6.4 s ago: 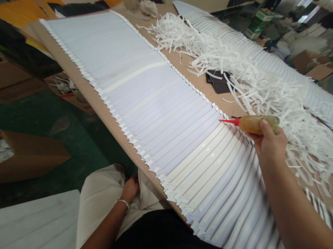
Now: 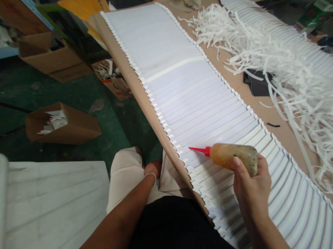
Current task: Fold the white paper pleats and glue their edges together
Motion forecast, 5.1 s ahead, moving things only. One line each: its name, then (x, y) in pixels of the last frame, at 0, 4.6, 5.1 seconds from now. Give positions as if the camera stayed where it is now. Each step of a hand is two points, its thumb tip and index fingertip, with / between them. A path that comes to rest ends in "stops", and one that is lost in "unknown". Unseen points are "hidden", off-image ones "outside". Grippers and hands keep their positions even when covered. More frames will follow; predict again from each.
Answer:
glue bottle with red nozzle: (231, 157) (250, 125) (223, 138)
left hand: (163, 169)/(159, 167) (132, 80)/(134, 87) (133, 81)/(136, 86)
right hand: (233, 160)/(244, 153) (258, 119)/(260, 119) (226, 139)/(237, 134)

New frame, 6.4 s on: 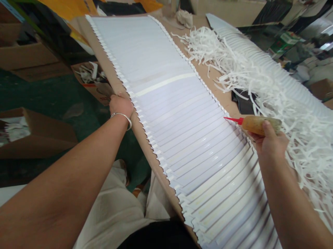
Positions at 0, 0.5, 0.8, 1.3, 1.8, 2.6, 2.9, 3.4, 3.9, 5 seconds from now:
glue bottle with red nozzle: (258, 125) (245, 137) (229, 147) (212, 162) (264, 127) (250, 124) (240, 132) (213, 145) (233, 153) (249, 117)
right hand: (264, 122)/(267, 123) (252, 132)/(253, 130) (234, 144)/(237, 142) (207, 168)/(226, 153) (273, 125)/(274, 124) (257, 120)/(259, 120) (247, 128)/(247, 127) (216, 146)/(225, 141) (219, 162)/(249, 147) (254, 113)/(257, 114)

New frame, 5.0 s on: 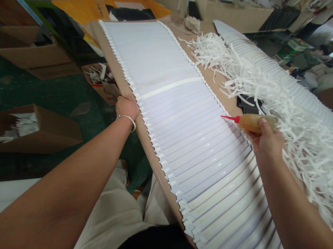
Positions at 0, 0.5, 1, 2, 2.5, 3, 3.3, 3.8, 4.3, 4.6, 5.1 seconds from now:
glue bottle with red nozzle: (255, 123) (241, 132) (216, 142) (257, 120) (250, 117) (234, 125) (218, 132) (201, 143) (260, 115) (250, 111) (242, 114)
right hand: (261, 120)/(264, 121) (247, 128)/(247, 128) (220, 141)/(227, 137) (264, 115)/(266, 117) (255, 112)/(260, 114) (239, 120)/(242, 122) (223, 129)/(229, 128) (198, 148)/(216, 135) (266, 113)/(270, 113) (256, 107)/(259, 109) (248, 108)/(250, 112)

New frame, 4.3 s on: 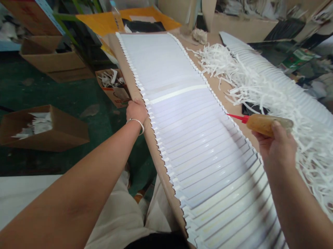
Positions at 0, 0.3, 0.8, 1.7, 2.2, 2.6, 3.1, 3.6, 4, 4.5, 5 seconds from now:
glue bottle with red nozzle: (266, 124) (255, 120) (248, 122) (204, 139) (258, 132) (254, 115) (247, 115) (229, 123) (207, 131) (226, 136) (250, 112)
right hand: (273, 123)/(277, 123) (262, 115)/(265, 118) (254, 117)/(256, 121) (206, 140)/(216, 136) (250, 135)/(282, 126) (259, 111)/(265, 114) (252, 110)/(254, 112) (233, 118)/(236, 120) (210, 128)/(217, 126) (213, 147)/(234, 130) (256, 107)/(261, 111)

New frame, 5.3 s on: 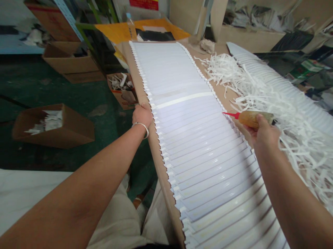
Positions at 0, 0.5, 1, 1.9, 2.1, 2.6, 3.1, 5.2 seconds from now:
glue bottle with red nozzle: (253, 119) (245, 123) (220, 129) (249, 119) (254, 117) (247, 114) (232, 119) (242, 111)
right hand: (257, 114)/(262, 118) (249, 117)/(251, 121) (223, 124)/(227, 126) unknown

